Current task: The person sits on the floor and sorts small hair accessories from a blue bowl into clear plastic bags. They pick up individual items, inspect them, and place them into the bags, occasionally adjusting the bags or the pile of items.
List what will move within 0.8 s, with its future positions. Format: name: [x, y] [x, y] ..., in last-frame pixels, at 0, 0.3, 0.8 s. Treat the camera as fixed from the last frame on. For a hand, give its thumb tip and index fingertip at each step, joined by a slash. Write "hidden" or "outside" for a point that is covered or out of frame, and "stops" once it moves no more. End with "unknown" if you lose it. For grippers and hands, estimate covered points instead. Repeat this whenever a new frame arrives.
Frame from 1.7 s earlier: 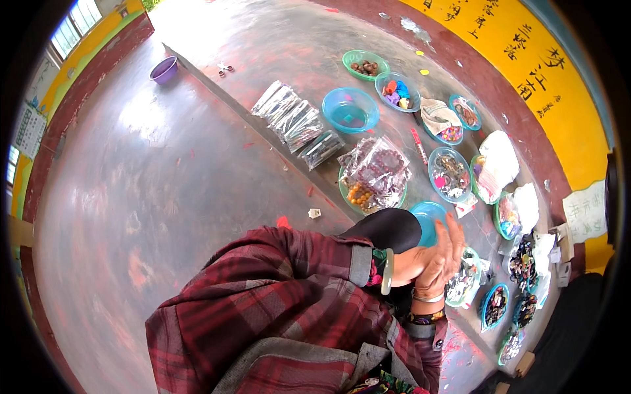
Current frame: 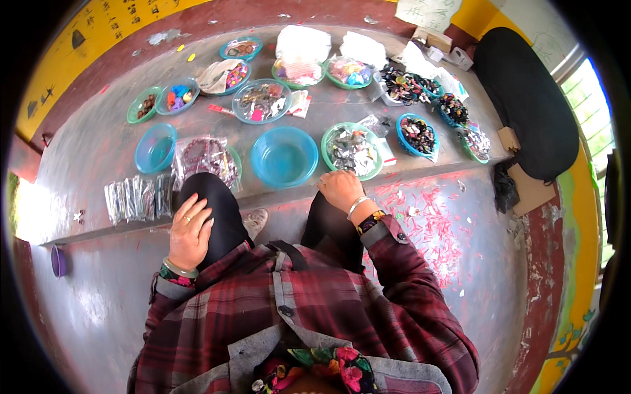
left hand: [210, 222]/[208, 212] [189, 237]/[186, 223] [175, 247]/[172, 230]
right hand: [322, 185]/[329, 183] [313, 192]/[318, 189] [322, 200]/[323, 194]

